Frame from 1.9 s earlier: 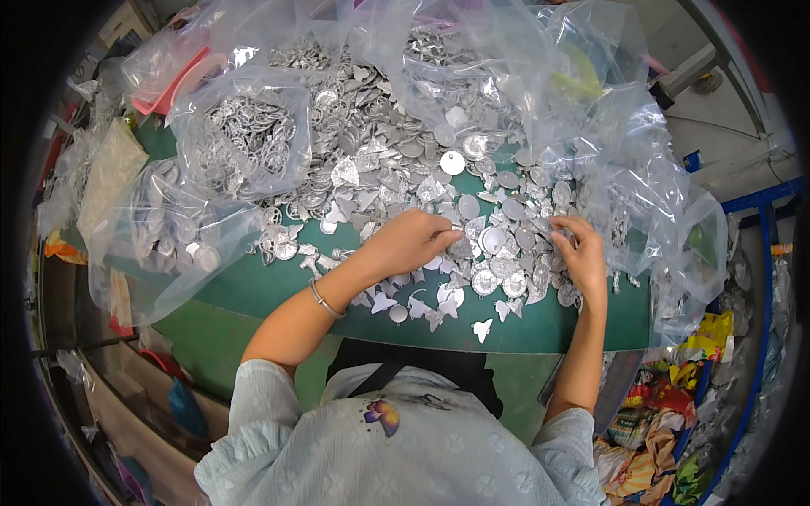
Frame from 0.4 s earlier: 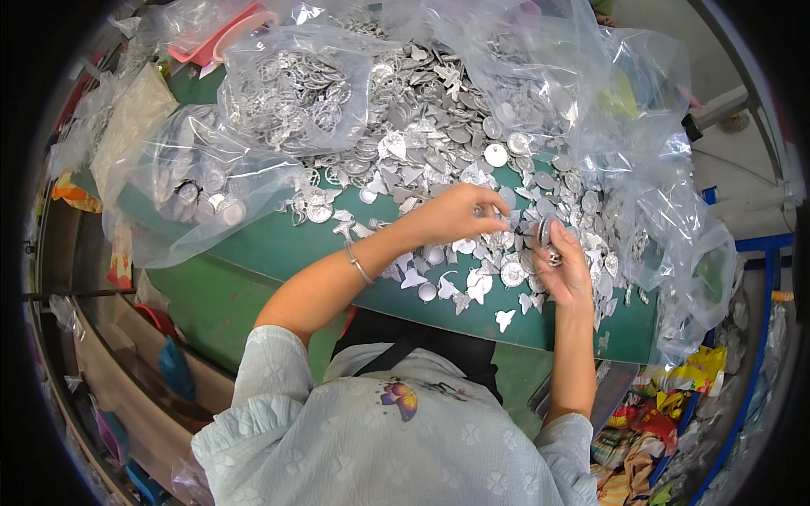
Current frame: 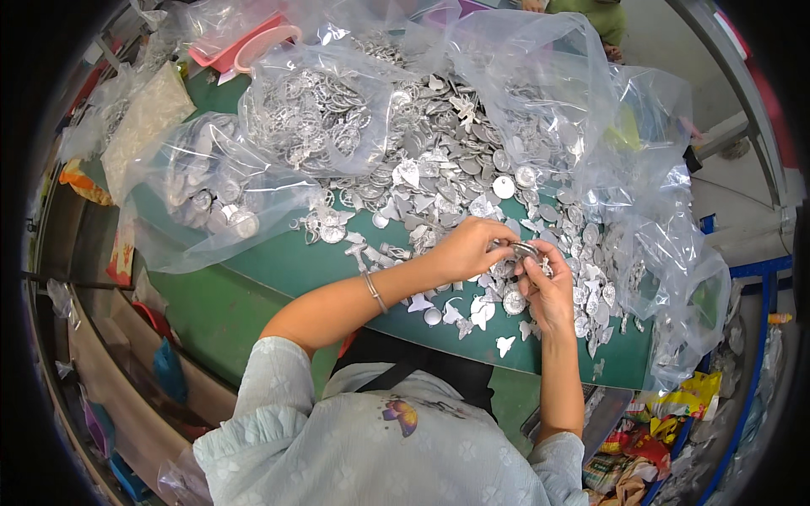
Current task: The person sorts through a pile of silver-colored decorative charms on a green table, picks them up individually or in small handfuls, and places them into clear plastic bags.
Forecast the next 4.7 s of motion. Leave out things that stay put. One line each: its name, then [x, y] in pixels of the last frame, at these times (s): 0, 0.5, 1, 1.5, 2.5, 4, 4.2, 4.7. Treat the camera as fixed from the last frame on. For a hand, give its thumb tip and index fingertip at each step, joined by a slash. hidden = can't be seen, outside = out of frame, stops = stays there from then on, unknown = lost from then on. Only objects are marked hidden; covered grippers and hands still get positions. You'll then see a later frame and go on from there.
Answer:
stack of round silver charms: [528, 253] [525, 265] [539, 258] [459, 153] [306, 223] hidden hidden hidden
left hand: [511, 257]/[516, 245] [505, 242]/[524, 237] [503, 229]/[507, 222] [507, 237]/[507, 235] [513, 241]/[510, 240] [490, 193]/[493, 185] [480, 195]/[495, 184] [487, 181]/[501, 184]
right hand: [526, 258]/[527, 241] [533, 252]/[524, 238] [553, 240]/[540, 230] [483, 144]/[473, 139] [266, 190]/[267, 176] [510, 263]/[517, 254] [505, 260]/[515, 250] [529, 251]/[534, 247]

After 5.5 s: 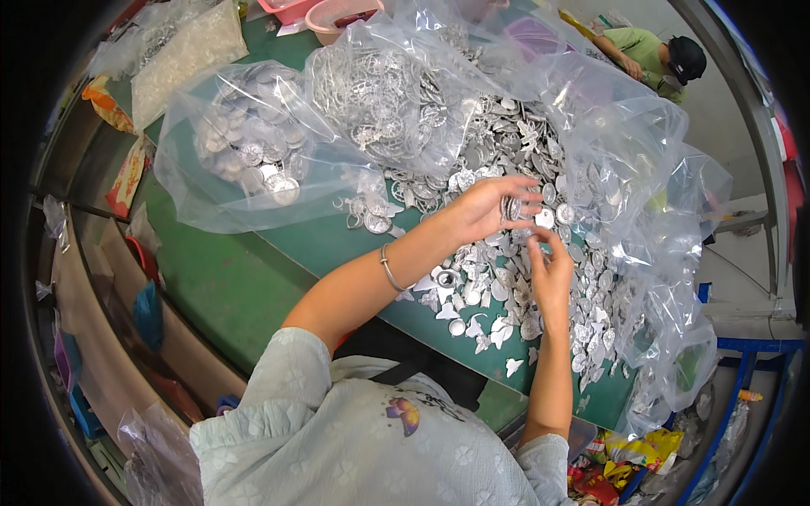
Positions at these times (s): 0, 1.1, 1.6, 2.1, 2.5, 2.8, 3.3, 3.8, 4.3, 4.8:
small bunch of openwork silver charms: [510, 207] [497, 260] [407, 84] hidden hidden hidden hidden hidden hidden hidden
left hand: [525, 186]/[538, 186] [521, 243]/[529, 250] [419, 115]/[423, 104] [490, 141]/[493, 115] [507, 129]/[492, 97] [502, 138]/[493, 102] [499, 137]/[495, 104] [530, 177]/[538, 141] [544, 203]/[562, 164] [546, 208]/[550, 174]
right hand: [531, 243]/[534, 233] [559, 263]/[575, 256] [547, 270]/[559, 259] [524, 248]/[537, 228] [540, 154]/[564, 143] [523, 155]/[544, 129] [532, 172]/[543, 152] [575, 183]/[598, 173] [569, 188]/[589, 175] [565, 187]/[584, 179]

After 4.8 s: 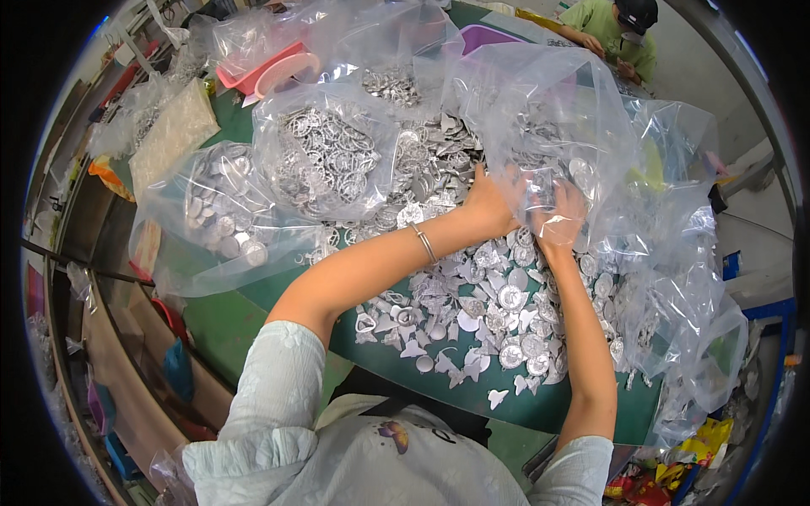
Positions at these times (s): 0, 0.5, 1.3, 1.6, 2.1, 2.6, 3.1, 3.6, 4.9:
left hand: [519, 222]/[515, 184] [489, 240]/[498, 227] [491, 232]/[504, 215] [466, 288]/[486, 278] [481, 285]/[496, 258] [439, 315]/[457, 304] [414, 280]/[419, 267] [446, 269]/[463, 255] [438, 336]/[455, 329]
right hand: [535, 195]/[555, 180] [531, 231]/[538, 220] [500, 239]/[520, 211] [485, 281]/[499, 241] [521, 306]/[523, 285] [537, 277]/[542, 272] [541, 260]/[542, 255] [508, 267]/[508, 263] [526, 294]/[519, 288]

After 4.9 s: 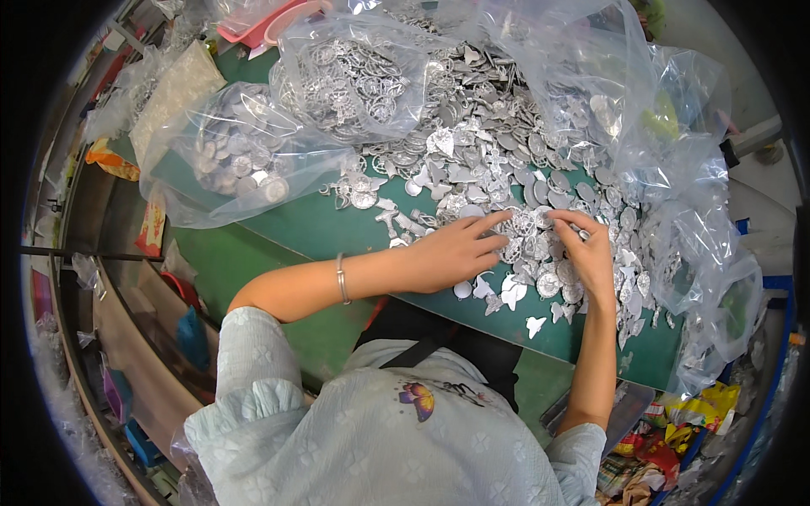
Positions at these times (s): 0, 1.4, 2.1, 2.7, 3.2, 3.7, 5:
few small silver charms: hidden hidden [596, 243] [593, 301] [599, 327] [654, 288] hidden
left hand: [473, 264]/[490, 255] [451, 217]/[465, 198] [485, 214]/[497, 188] [556, 291]/[580, 267] [567, 294]/[579, 282] [569, 270]/[590, 249] [514, 317]/[530, 317]
right hand: [560, 221]/[552, 214] [569, 225]/[573, 217] [583, 227]/[581, 223] [577, 282]/[565, 291] [588, 309]/[578, 314] [647, 268]/[646, 265] [555, 272]/[562, 264]

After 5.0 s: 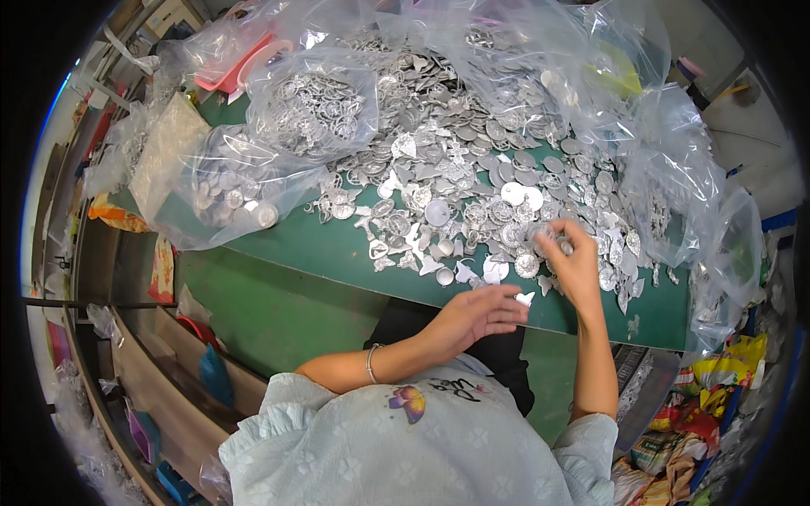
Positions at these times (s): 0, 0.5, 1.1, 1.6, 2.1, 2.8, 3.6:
handful of openwork silver charms: [544, 235] [489, 309] [488, 290] [480, 276] [479, 276] [496, 292] [478, 280]
small bunch of silver charms: hidden hidden hidden hidden [518, 255] [546, 288] [528, 239]
left hand: [499, 295]/[519, 294] [487, 283]/[508, 276] [474, 257]/[496, 254] [474, 251]/[494, 243] [471, 248]/[496, 239] [486, 256]/[518, 255] [482, 260]/[495, 245]
right hand: [534, 245]/[540, 237] [511, 211]/[521, 202] [482, 268]/[481, 250] [499, 240]/[500, 217] [506, 257]/[513, 235] [520, 285]/[523, 271] [528, 207]/[511, 207]

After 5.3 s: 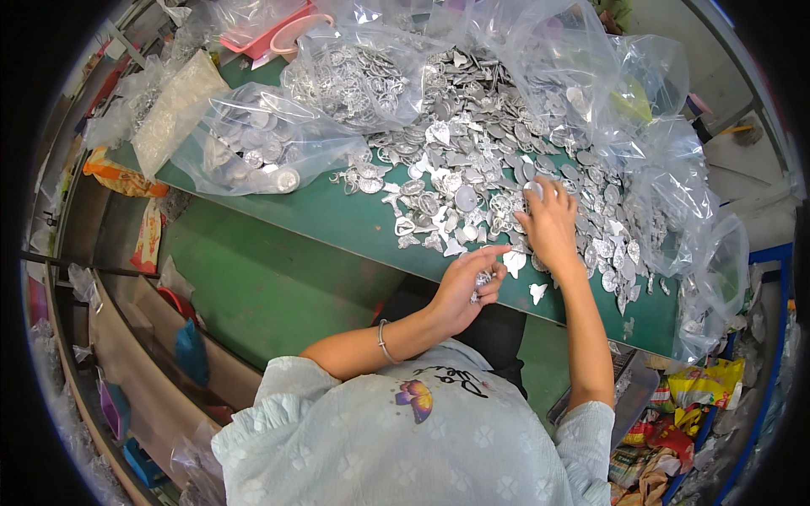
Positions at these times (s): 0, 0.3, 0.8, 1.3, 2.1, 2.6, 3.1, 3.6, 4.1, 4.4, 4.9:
handful of openwork silver charms: [482, 282] [477, 280] [486, 286] [486, 299] [491, 292] [507, 273] [530, 233] [527, 220] stops
left hand: [493, 262]/[508, 253] [482, 247]/[498, 244] [492, 255]/[504, 245] [497, 271]/[510, 262] [496, 262]/[513, 259] [514, 248]/[527, 240] [542, 213]/[553, 213] [539, 192]/[549, 198] [537, 186]/[551, 196] [538, 188]/[551, 196] [535, 197]/[543, 193]
right hand: [529, 212]/[535, 193] [513, 247]/[518, 241] [524, 203]/[532, 203] [514, 235]/[526, 215] [528, 228]/[535, 207] [533, 206]/[546, 179] [570, 195]/[578, 185] [554, 180]/[557, 168] [567, 185]/[564, 181] [590, 201]/[587, 193] [562, 196]/[572, 177]

